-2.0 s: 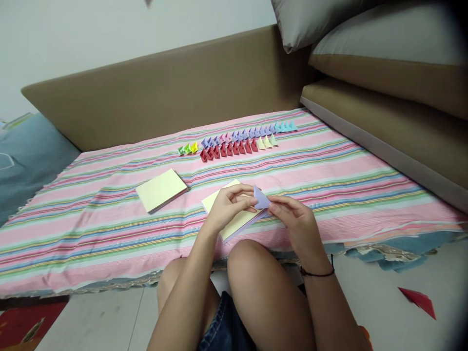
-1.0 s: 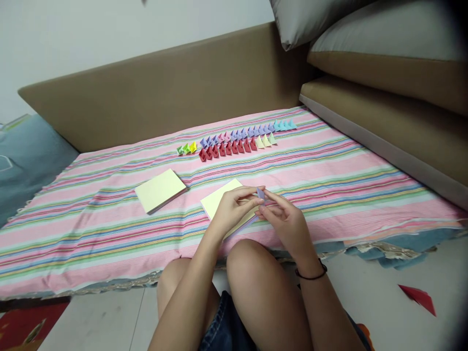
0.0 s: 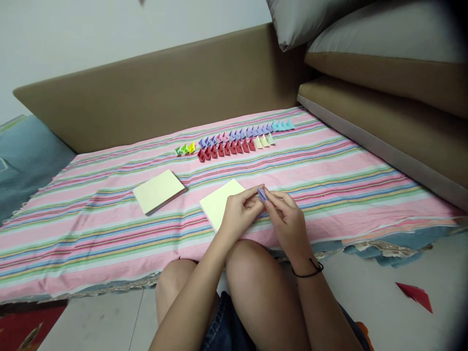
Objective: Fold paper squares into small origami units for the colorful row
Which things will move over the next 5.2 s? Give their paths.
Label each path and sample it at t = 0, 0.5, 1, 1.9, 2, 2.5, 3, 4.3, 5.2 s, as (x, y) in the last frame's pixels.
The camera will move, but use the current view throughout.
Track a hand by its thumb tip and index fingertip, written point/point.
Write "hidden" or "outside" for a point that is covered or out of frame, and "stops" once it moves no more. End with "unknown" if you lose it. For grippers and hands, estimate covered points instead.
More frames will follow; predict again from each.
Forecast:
lavender origami paper: (262, 195) (266, 197) (265, 200) (260, 197) (258, 197) (259, 204) (262, 204) (267, 205) (262, 206)
left hand: (261, 200)/(267, 186) (262, 201)/(272, 189) (263, 198)/(267, 194) (262, 198)/(258, 191) (264, 200)/(260, 193) (261, 199)/(259, 202) (262, 199)/(262, 200) (261, 191)/(263, 196) (254, 208)/(250, 216)
right hand: (270, 202)/(263, 186) (273, 203)/(271, 189) (270, 202)/(269, 197) (257, 206)/(261, 195) (257, 206)/(261, 192) (255, 209)/(256, 201) (266, 203)/(262, 199) (278, 201)/(278, 195) (270, 215)/(269, 212)

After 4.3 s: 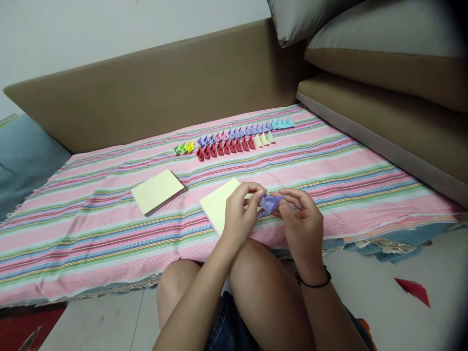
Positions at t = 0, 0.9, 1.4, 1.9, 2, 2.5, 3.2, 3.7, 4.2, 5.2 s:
left hand: (263, 190)/(265, 194) (256, 207)/(252, 215) (266, 208)/(255, 186) (269, 202)/(262, 187) (266, 199)/(262, 188) (269, 204)/(260, 193) (270, 208)/(263, 198) (267, 203)/(265, 197) (258, 196)/(259, 194) (265, 209)/(266, 213)
right hand: (281, 200)/(281, 194) (273, 214)/(272, 211) (272, 210)/(276, 209) (273, 206)/(278, 202) (271, 207)/(277, 202) (271, 206)/(281, 197) (269, 207)/(272, 199) (273, 204)/(273, 204) (278, 198)/(275, 206) (266, 213)/(267, 208)

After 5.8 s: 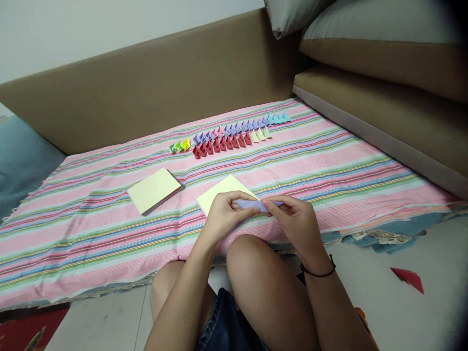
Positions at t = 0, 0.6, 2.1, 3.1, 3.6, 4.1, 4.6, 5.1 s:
left hand: (262, 211)/(259, 203) (251, 196)/(256, 199) (259, 210)/(266, 189) (262, 203)/(266, 194) (263, 206)/(264, 194) (263, 210)/(262, 198) (259, 207)/(257, 197) (261, 207)/(257, 204)
right hand: (265, 203)/(263, 201) (271, 197)/(264, 198) (260, 203)/(254, 199) (264, 203)/(261, 204) (262, 208)/(259, 201) (262, 205)/(260, 205) (261, 205)/(260, 198) (256, 209)/(259, 201)

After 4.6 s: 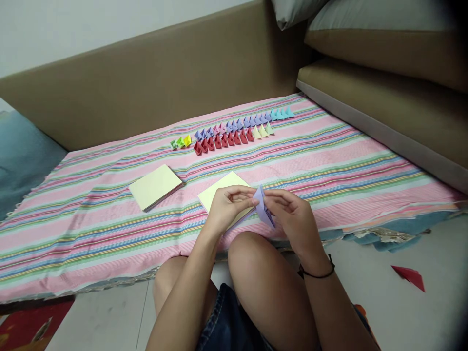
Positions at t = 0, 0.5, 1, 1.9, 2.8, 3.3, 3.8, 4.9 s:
lavender origami paper: (263, 206) (260, 201) (257, 199) (260, 199) (258, 198) (257, 200) (255, 190) (257, 194)
left hand: (261, 204)/(259, 194) (263, 204)/(258, 201) (262, 203)/(257, 199) (257, 194)/(260, 194) (255, 200)/(252, 189) (253, 191)/(251, 194) (252, 185)/(252, 183) (253, 189)/(254, 182)
right hand: (263, 202)/(262, 195) (257, 206)/(261, 198) (258, 207)/(257, 202) (268, 201)/(266, 197) (260, 204)/(260, 199) (262, 203)/(258, 197) (263, 199)/(258, 188) (265, 200)/(266, 179)

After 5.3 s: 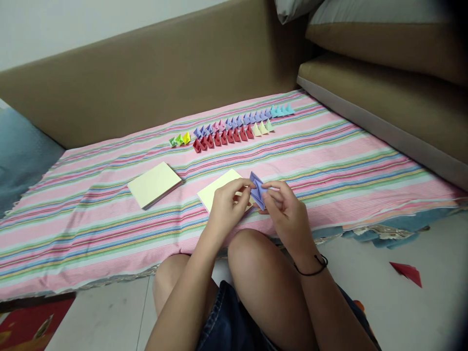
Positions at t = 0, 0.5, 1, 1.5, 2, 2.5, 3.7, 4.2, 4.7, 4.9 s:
left hand: (251, 189)/(257, 190) (256, 194)/(265, 192) (258, 199)/(265, 187) (258, 199)/(252, 184) (256, 199)/(256, 187) (255, 205)/(256, 191) (258, 200)/(258, 193) (259, 194)/(261, 187) (261, 195)/(255, 192) (262, 197)/(254, 192)
right hand: (264, 196)/(262, 189) (266, 196)/(264, 193) (269, 195)/(266, 194) (264, 197)/(261, 198) (263, 199)/(259, 199) (262, 200)/(258, 199) (263, 199)/(256, 199) (272, 194)/(269, 192) (258, 201)/(264, 187) (261, 200)/(267, 186)

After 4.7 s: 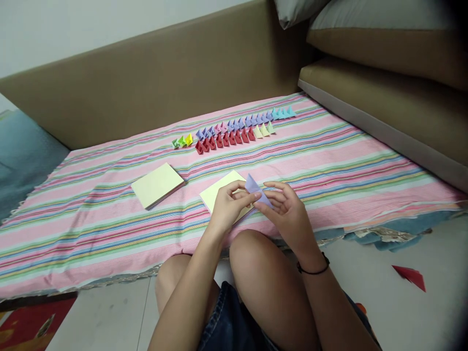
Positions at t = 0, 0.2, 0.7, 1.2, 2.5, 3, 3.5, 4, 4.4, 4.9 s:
lavender origami paper: (257, 192) (260, 196) (261, 202) (257, 199) (248, 179) (259, 155) (272, 126) stops
left hand: (263, 196)/(257, 193) (264, 198)/(256, 193) (260, 200)/(261, 199) (248, 194)/(250, 192) (238, 173)/(243, 174) (220, 161)/(223, 163) (220, 163)/(222, 167) (224, 166)/(225, 171) (215, 167)/(216, 171) (207, 200)/(205, 191)
right hand: (260, 202)/(266, 188) (263, 201)/(269, 187) (269, 201)/(263, 200) (269, 200)/(264, 197) (261, 179)/(258, 174) (272, 158)/(271, 159) (279, 125)/(281, 124) (277, 129)/(278, 127) (277, 128)/(279, 126) (255, 140)/(255, 139)

